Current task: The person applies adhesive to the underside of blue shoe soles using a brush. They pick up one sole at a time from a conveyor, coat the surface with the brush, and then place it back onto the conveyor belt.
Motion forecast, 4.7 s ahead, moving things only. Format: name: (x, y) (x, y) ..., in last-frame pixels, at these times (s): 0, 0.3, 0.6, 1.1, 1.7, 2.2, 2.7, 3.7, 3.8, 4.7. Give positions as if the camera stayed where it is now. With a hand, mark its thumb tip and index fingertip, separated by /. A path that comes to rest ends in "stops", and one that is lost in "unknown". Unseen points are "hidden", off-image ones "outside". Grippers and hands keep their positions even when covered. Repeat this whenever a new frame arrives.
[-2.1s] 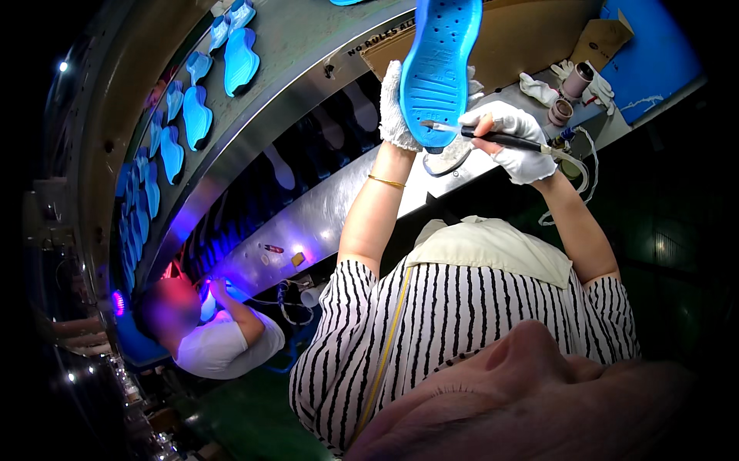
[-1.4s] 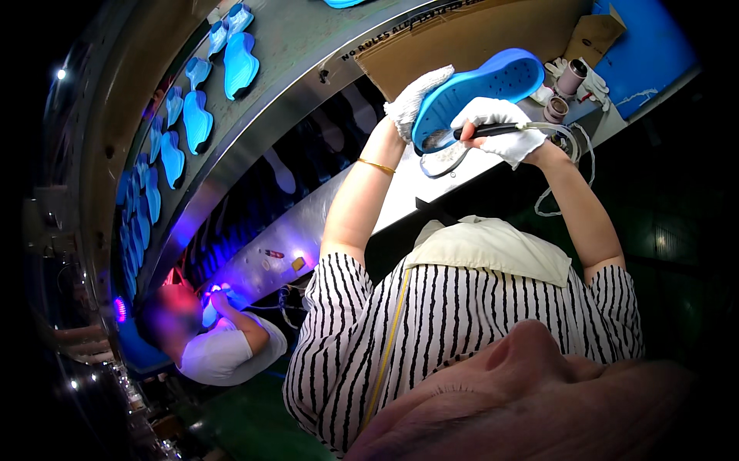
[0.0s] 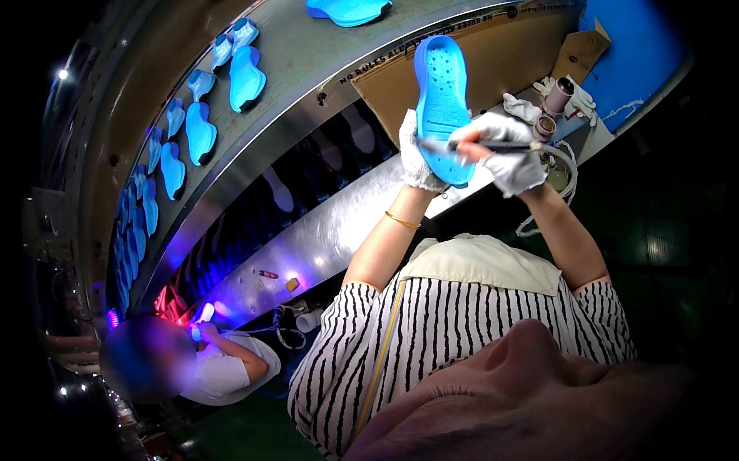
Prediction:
black-handled glue brush with hose: (479, 146) (490, 113) (497, 75) (536, 90) (536, 107) (465, 138) (445, 148) (470, 185) (452, 195) (462, 183)
blue shoe sole: (445, 111) (447, 109) (459, 98) outside outside outside hidden hidden hidden hidden
blue shoe sole: (349, 10) (349, 10) (349, 10) (349, 10) (316, 32) (406, 188) (423, 174) (409, 158) (394, 147) (395, 122)
left hand: (407, 111)/(452, 103) (409, 107)/(453, 97) (420, 90)/(466, 89) outside (272, 39)/(289, 36) (343, 134)/(415, 119) (367, 141)/(414, 119) (371, 157)/(433, 141) (351, 155)/(428, 128) (355, 129)/(428, 107)
right hand: (464, 149)/(463, 149) (471, 106)/(472, 106) (484, 79)/(484, 71) (527, 92)/(531, 84) (524, 106)/(529, 97) (453, 139)/(456, 129) (430, 149)/(433, 142) (456, 191)/(455, 186) (441, 199)/(442, 189) (450, 198)/(448, 187)

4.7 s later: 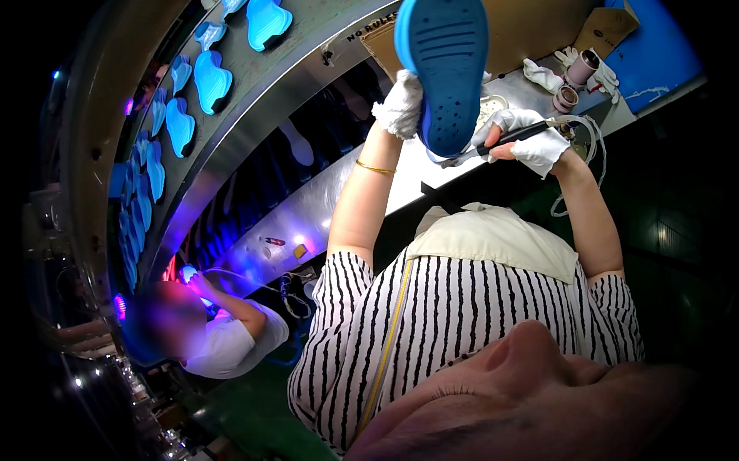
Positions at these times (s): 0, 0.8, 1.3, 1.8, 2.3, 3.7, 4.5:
black-handled glue brush with hose: (503, 138) (498, 111) (516, 105) (491, 126) (476, 138) (484, 138) (476, 141)
blue shoe sole: (446, 67) (453, 92) (405, 97) (464, 133) (435, 110) (413, 61) (434, 59)
left hand: (399, 72)/(469, 60) (456, 53)/(461, 64) (366, 60)/(425, 63) (421, 103)/(466, 96) (385, 96)/(440, 78) (362, 86)/(425, 51) (369, 59)/(440, 49)
right hand: (491, 153)/(489, 142) (489, 130)/(487, 123) (504, 113)/(505, 101) (477, 118)/(480, 106) (469, 145)/(469, 132) (468, 150)/(466, 140) (465, 151)/(467, 142)

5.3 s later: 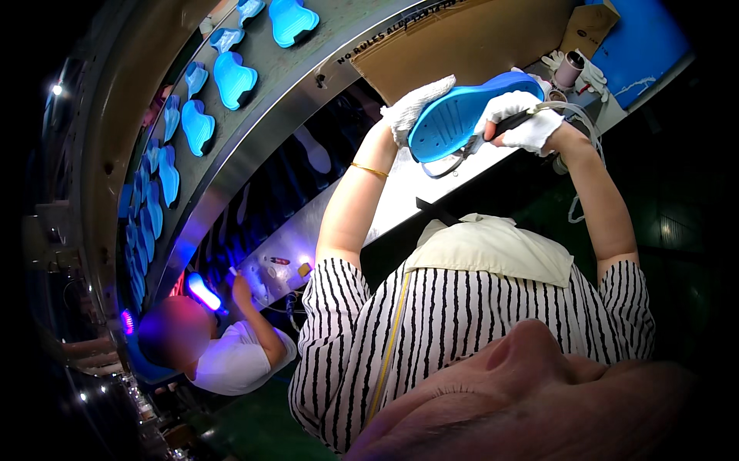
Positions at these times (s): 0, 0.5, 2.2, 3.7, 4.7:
black-handled glue brush with hose: (503, 124) (495, 133) (538, 82) (451, 122) (474, 180)
blue shoe sole: (471, 112) (445, 75) outside outside hidden
blue shoe sole: (292, 21) (292, 21) (292, 21) (441, 154) (433, 156)
left hand: (451, 77)/(462, 92) (401, 70)/(453, 66) outside (374, 115)/(431, 94) (393, 148)/(440, 139)
right hand: (496, 144)/(493, 136) (477, 142)/(477, 137) (525, 86)/(529, 77) (434, 120)/(438, 111) (464, 186)/(466, 177)

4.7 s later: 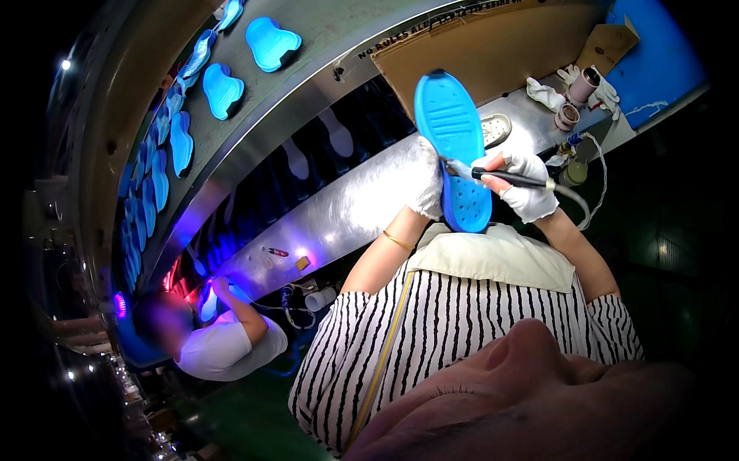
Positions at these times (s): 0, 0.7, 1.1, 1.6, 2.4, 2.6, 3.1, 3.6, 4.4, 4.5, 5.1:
black-handled glue brush with hose: (497, 175) (499, 152) (497, 163) (484, 156) (509, 125) (516, 121) (492, 142) (493, 166) (489, 171) (499, 155) (488, 166)
blue shoe sole: (455, 150) (396, 101) (437, 97) (462, 112) (401, 116) (452, 142) (460, 139) (433, 126) (427, 90) (423, 85) (419, 82)
left hand: (419, 138)/(462, 136) (345, 126)/(431, 75) (392, 106)/(465, 89) (463, 80)/(465, 99) (368, 84)/(422, 83) (426, 115)/(466, 113) (411, 114)/(458, 102) (378, 106)/(432, 90) (378, 110)/(438, 77) (373, 111)/(434, 75) (364, 97)/(431, 68)
right hand: (487, 179)/(489, 171) (487, 160)/(488, 152) (490, 174)/(490, 167) (479, 173)/(476, 166) (503, 134)/(505, 123) (504, 121)/(511, 112) (480, 149)/(484, 140) (480, 172)/(481, 160) (480, 174)/(481, 164) (485, 164)/(486, 154) (478, 171)/(478, 163)

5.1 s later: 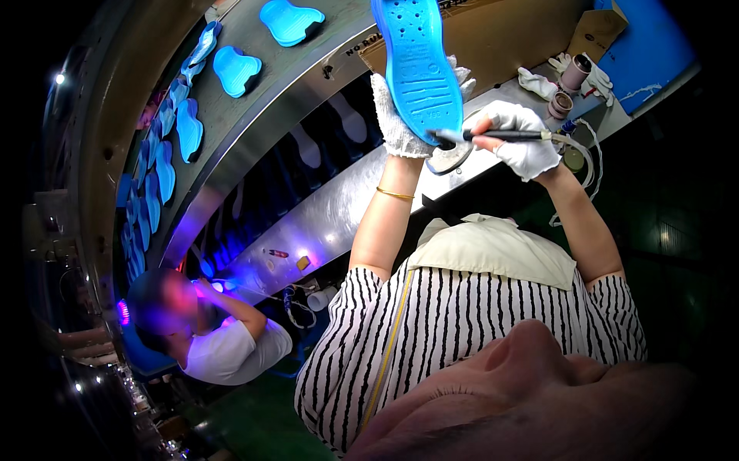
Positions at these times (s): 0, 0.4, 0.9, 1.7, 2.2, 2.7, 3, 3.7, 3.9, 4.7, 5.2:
black-handled glue brush with hose: (487, 136) (494, 140) (485, 145) (477, 153) (478, 126) (509, 42) (504, 77) (542, 99) (521, 101) (483, 115) (469, 116)
blue shoe sole: (419, 63) (418, 62) (455, 77) (441, 73) (435, 78) (451, 79) (438, 75) outside stops
blue shoe sole: (290, 21) (290, 21) (290, 21) (290, 21) (290, 21) (290, 21) (290, 21) (290, 21) (271, 14) (396, 174) (436, 151)
left hand: (368, 77)/(429, 51) (367, 65)/(435, 50) (408, 58)/(447, 68) (404, 64)/(459, 64) (404, 80)/(457, 71) (415, 75)/(468, 73) (406, 67)/(450, 64) (403, 5)/outside (355, 7)/outside (330, 111)/(391, 96) (383, 111)/(433, 92)
right hand: (478, 142)/(477, 133) (484, 151)/(486, 140) (477, 165)/(472, 154) (466, 157)/(464, 148) (472, 121)/(471, 116) (489, 43)/(489, 38) (493, 89)/(489, 78) (529, 106)/(530, 93) (511, 108)/(511, 91) (477, 117)/(484, 104) (451, 116)/(458, 107)

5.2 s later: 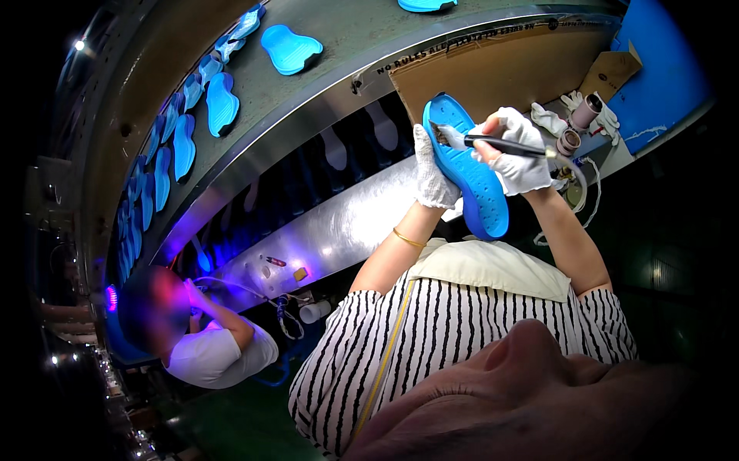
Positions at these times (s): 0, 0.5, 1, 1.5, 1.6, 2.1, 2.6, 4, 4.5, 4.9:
black-handled glue brush with hose: (492, 142) (478, 174) (499, 185) (486, 189) (491, 188) (493, 178) (480, 180) (489, 169) (488, 187) (505, 164)
blue shoe sole: (464, 168) (443, 172) (451, 161) (412, 130) (408, 128) (443, 122) (449, 143) (462, 169) (436, 156) (436, 148)
left hand: (413, 126)/(458, 116) (396, 124)/(451, 123) (413, 148)/(464, 145) (365, 146)/(441, 108) (358, 148)/(436, 103) (421, 120)/(461, 110) (458, 107)/(461, 123) (418, 140)/(461, 131) (386, 131)/(436, 118) (378, 137)/(443, 111)
right hand: (476, 140)/(483, 132) (468, 178)/(471, 168) (488, 184)/(487, 180) (477, 192)/(477, 185) (483, 188)/(482, 182) (485, 193)/(484, 184) (476, 193)/(472, 187) (478, 173)/(482, 159) (479, 194)/(480, 181) (489, 171)/(494, 162)

